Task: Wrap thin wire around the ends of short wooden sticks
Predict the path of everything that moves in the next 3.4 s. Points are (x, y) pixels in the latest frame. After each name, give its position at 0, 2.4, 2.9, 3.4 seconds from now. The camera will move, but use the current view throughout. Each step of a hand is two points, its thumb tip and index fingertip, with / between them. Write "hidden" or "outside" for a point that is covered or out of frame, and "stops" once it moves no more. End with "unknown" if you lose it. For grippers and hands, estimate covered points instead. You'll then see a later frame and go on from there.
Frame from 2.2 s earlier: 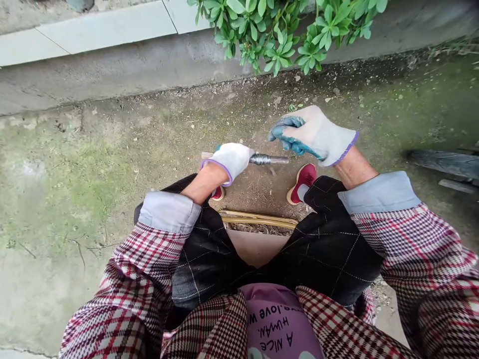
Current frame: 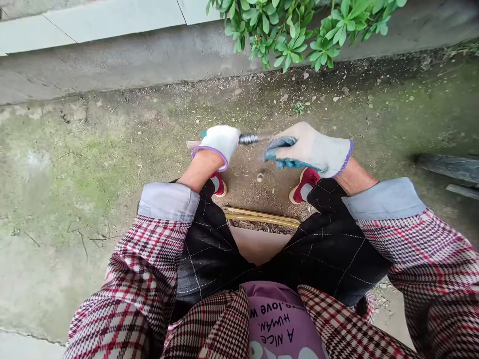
thick wooden stick wound with wire: (245, 139) (256, 152) (253, 108) (260, 151)
short thin wooden stick: (260, 177) (280, 163) (271, 169) (259, 165)
left hand: (231, 141)/(233, 144) (242, 152)/(244, 153) (247, 125)/(255, 119) (246, 153)/(248, 154)
right hand: (266, 158)/(269, 162) (276, 141)/(277, 144) (260, 138)/(266, 143) (276, 146)/(280, 151)

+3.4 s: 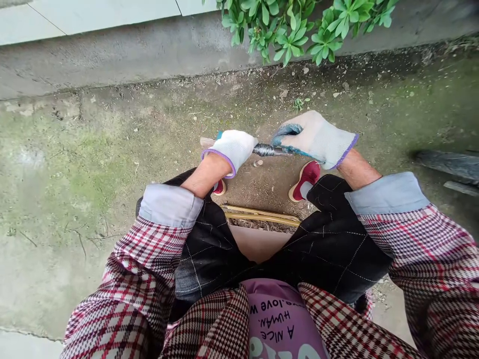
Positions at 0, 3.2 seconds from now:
thick wooden stick wound with wire: (260, 149) (249, 127)
short thin wooden stick: (259, 163) (283, 160)
left hand: (245, 150)/(247, 151) (235, 134)/(238, 133)
right hand: (276, 143)/(280, 148) (265, 151)/(266, 149)

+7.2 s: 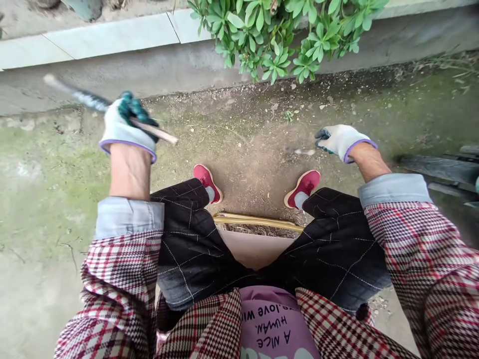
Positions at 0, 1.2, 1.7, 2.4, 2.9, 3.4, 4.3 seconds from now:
thick wooden stick wound with wire: (101, 104) (247, 161) (246, 143) (263, 164) (240, 138) (262, 146) (261, 146)
short thin wooden stick: (305, 152) (276, 160) (267, 160) (275, 165) (261, 175) (267, 166) (281, 175)
left hand: (150, 97)/(154, 96) (236, 162)/(237, 165) (237, 149)/(242, 151) (252, 164)/(255, 166) (228, 141)/(231, 142) (252, 148)/(255, 150) (252, 150)/(258, 151)
right hand: (317, 146)/(316, 142) (271, 144)/(269, 151) (265, 161)/(264, 167) (287, 134)/(283, 141) (257, 162)/(259, 169) (277, 141)/(276, 147) (280, 141)/(277, 147)

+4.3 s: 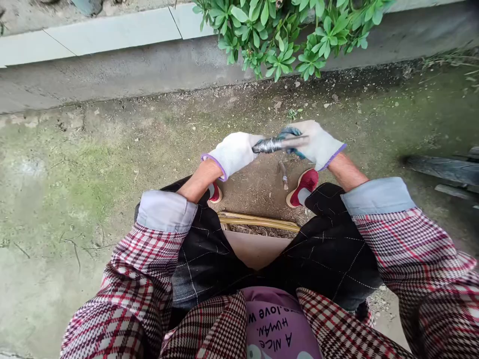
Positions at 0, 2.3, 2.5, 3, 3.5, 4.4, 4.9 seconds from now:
thick wooden stick wound with wire: (264, 146) hidden (260, 158) (252, 127) (262, 156) (268, 155) (249, 131)
short thin wooden stick: (284, 176) hidden hidden (267, 170) (265, 180) (266, 177) (268, 176)
right hand: (283, 140)/(280, 147) (264, 160)/(267, 168) (282, 140)/(282, 148) (259, 157)/(263, 163) (281, 135)/(282, 139) (285, 125)/(286, 133) (259, 163)/(265, 171)

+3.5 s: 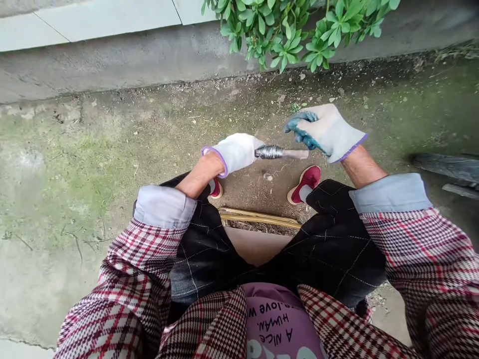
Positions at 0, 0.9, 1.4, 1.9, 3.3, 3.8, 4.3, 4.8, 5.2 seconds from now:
thick wooden stick wound with wire: (265, 152) (271, 150) (251, 126) (266, 150) (255, 160) hidden hidden hidden (268, 144)
short thin wooden stick: (268, 177) (269, 174) (271, 172) (274, 171) hidden (266, 179) (264, 174) (262, 168) (260, 160)
left hand: (253, 154)/(257, 156) (260, 157)/(268, 158) (239, 135)/(244, 135) (254, 155)/(255, 159) (242, 162)/(243, 162) unknown
right hand: (285, 130)/(287, 134) (290, 120)/(291, 128) (262, 159)/(268, 167) (281, 139)/(287, 145) (283, 134)/(283, 140) (263, 155)/(269, 161) (275, 135)/(278, 140) (270, 151)/(272, 159) (280, 133)/(282, 137)

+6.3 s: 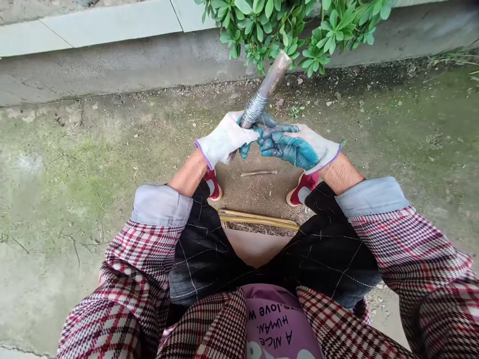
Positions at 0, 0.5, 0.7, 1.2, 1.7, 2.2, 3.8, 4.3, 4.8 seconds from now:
thick wooden stick wound with wire: (255, 108) (241, 88) (228, 82) (208, 70) (197, 67) (241, 111) (251, 143) (255, 153) (239, 128)
short thin wooden stick: (259, 173) (266, 156) (264, 162) (278, 179) (276, 160) (283, 161) hidden hidden hidden
left hand: (264, 138)/(268, 132) (263, 127)/(261, 126) (254, 119)/(251, 117) (245, 113)/(241, 111) (238, 113)/(235, 112) (259, 147)/(252, 144) (262, 166)/(251, 167) (248, 172)/(244, 173) (252, 146)/(249, 145)
right hand: (265, 138)/(266, 136) (283, 124)/(278, 118) (262, 142)/(257, 142) (277, 127)/(274, 138) (283, 138)/(279, 130) (284, 152)/(277, 131) (272, 173)/(273, 169) (275, 169)/(268, 167) (268, 166)/(266, 166)

